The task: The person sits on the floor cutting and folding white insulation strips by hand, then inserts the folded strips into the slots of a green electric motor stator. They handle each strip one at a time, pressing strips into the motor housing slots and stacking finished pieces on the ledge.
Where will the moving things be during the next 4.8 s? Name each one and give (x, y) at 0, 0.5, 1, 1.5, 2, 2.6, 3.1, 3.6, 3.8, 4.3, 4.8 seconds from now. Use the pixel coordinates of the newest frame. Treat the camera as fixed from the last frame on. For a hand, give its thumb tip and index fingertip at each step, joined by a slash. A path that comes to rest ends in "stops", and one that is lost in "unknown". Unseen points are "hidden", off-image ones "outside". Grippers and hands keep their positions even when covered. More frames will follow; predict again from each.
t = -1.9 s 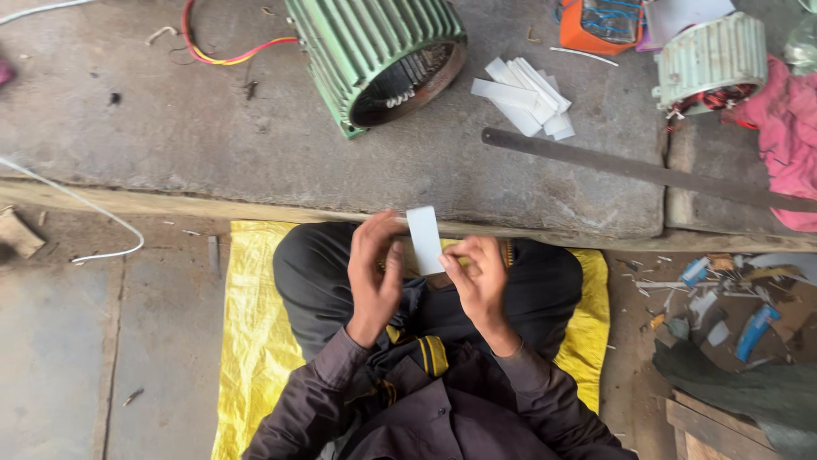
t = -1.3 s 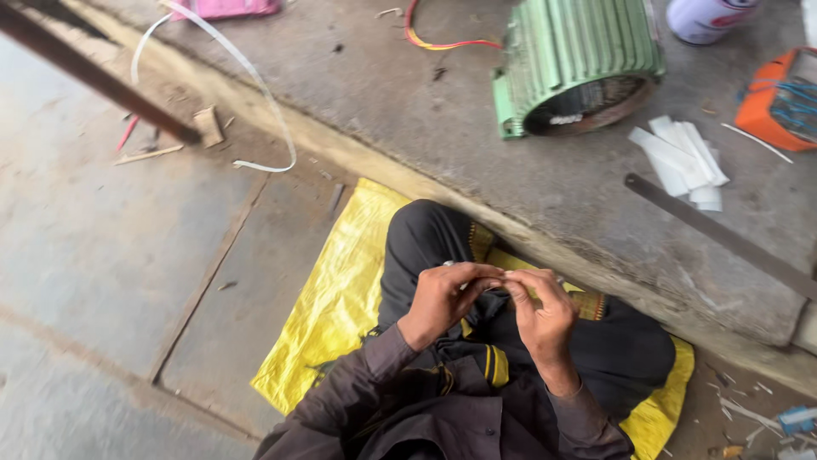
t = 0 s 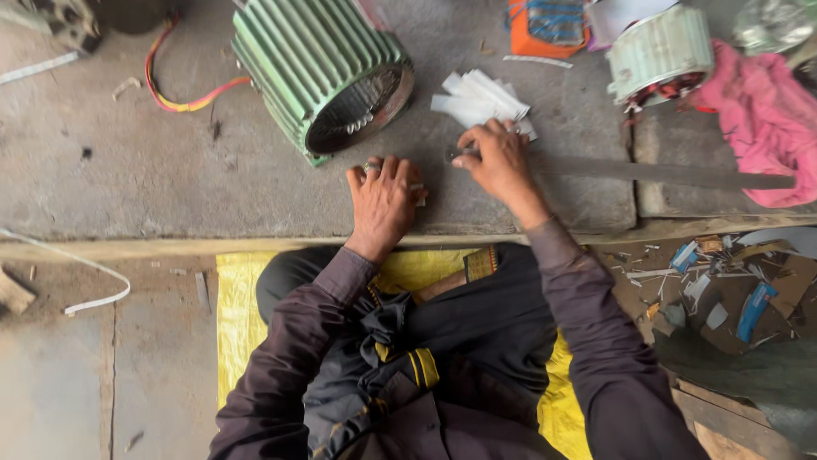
white insulation strip: (420, 194) (396, 203) (397, 205) (393, 198) (396, 203) (399, 222) (449, 268) (445, 356) (437, 371) (444, 317) (419, 279)
long dark hacksaw blade: (622, 170) (579, 178) (581, 179) (593, 180) (586, 186) (595, 164) stops
left hand: (422, 191)/(411, 178) (456, 249)/(420, 203) (455, 253)/(423, 208) (435, 238)/(411, 194) (423, 243)/(410, 200) (413, 242)/(416, 220) (453, 282)/(439, 253) (440, 339)/(465, 328) (438, 347)/(457, 340) (429, 332)/(426, 289) (394, 283)/(394, 263)
right hand: (454, 164)/(462, 143) (427, 192)/(426, 182) (429, 188)/(421, 178) (423, 183)/(420, 174) (429, 206)/(420, 194) (451, 184)/(447, 163) (461, 277)/(466, 270) (470, 399)/(435, 314) (464, 414)/(432, 325) (440, 330)/(450, 295) (404, 279)/(406, 260)

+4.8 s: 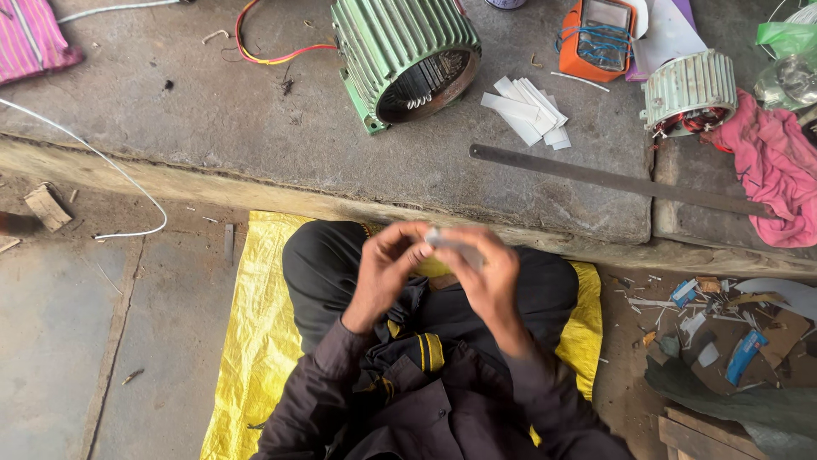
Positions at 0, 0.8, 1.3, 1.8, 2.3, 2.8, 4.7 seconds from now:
white insulation strip: (453, 248) (448, 113) (449, 116) (477, 280) (457, 305) (464, 311) (521, 86)
left hand: (429, 249)/(431, 232) (391, 227)/(391, 215) (393, 231)/(393, 218) (424, 261)/(427, 242) (444, 304)/(447, 290) (444, 310)/(443, 298) unknown
right hand: (441, 244)/(446, 227) (439, 95)/(442, 89) (438, 108)/(446, 93) (466, 286)/(475, 262) (450, 315)/(452, 291) (451, 318)/(455, 294) (519, 95)/(516, 78)

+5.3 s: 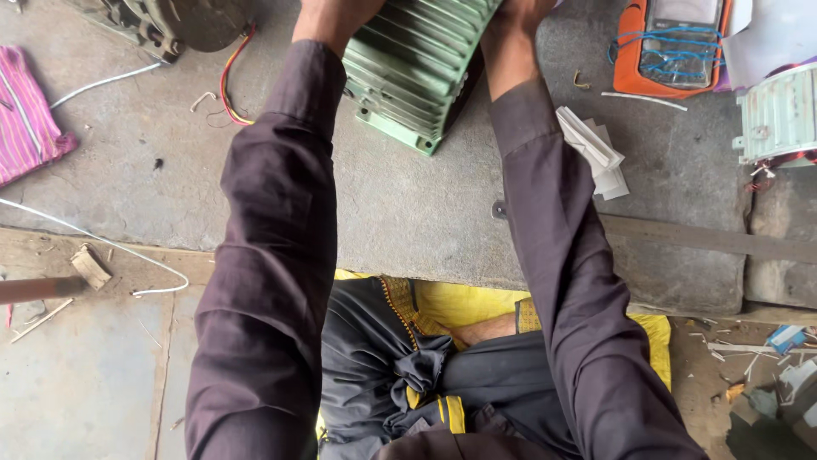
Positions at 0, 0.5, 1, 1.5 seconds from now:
white insulation strip: hidden hidden (338, 220) (464, 214)
large green finned motor stator: hidden (407, 62) (348, 145) (343, 150)

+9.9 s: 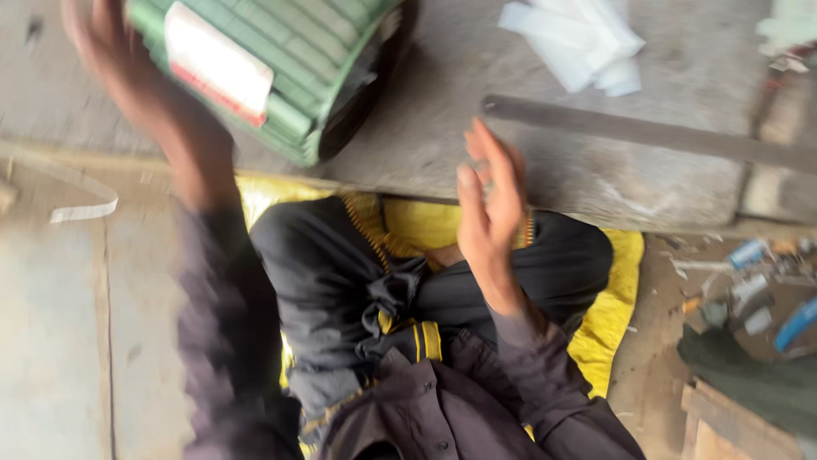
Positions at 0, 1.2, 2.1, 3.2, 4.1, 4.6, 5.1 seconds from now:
large green finned motor stator: (274, 57) outside stops
white insulation strip: hidden (649, 17) (568, 198) (628, 84) (637, 92) (643, 77) (618, 112)
left hand: (115, 51)/outside (187, 103)/(170, 55) (429, 112)/(442, 91) (449, 83)/(463, 66) (447, 80)/(458, 65) (443, 101)/(455, 88) (444, 98)/(455, 83)
right hand: (466, 167)/(481, 127) (644, 49)/(673, 34) (569, 215)/(573, 211) (656, 98)/(665, 95) (654, 106)/(671, 100) (657, 82)/(668, 77) (632, 119)/(647, 113)

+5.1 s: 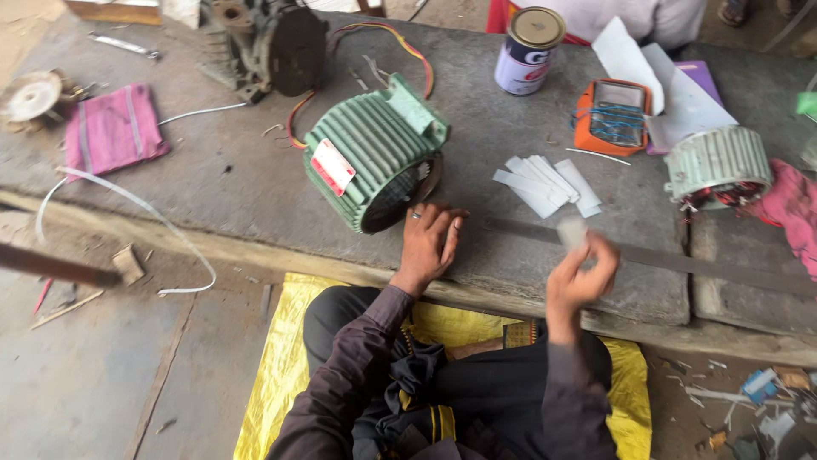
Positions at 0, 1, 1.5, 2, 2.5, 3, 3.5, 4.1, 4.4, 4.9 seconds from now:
white insulation strip: (573, 235) (571, 252) (573, 210) (556, 264) (564, 230) (559, 207) (541, 260) (550, 234) (561, 218) (551, 233)
left hand: (456, 220)/(463, 212) (463, 198)/(468, 190) (463, 202)/(469, 193) (463, 203)/(469, 194) (458, 227)/(466, 220) (455, 240)/(461, 233) (454, 231)/(461, 225) (456, 219)/(463, 213) (457, 223)/(464, 217) (455, 233)/(462, 227)
right hand: (583, 239)/(592, 235) (575, 253)/(584, 247) (579, 218)/(587, 211) (563, 261)/(571, 258) (570, 239)/(578, 234) (566, 219)/(573, 213) (546, 253)/(553, 249) (556, 236)/(561, 231) (561, 218)/(565, 215) (550, 242)/(558, 237)

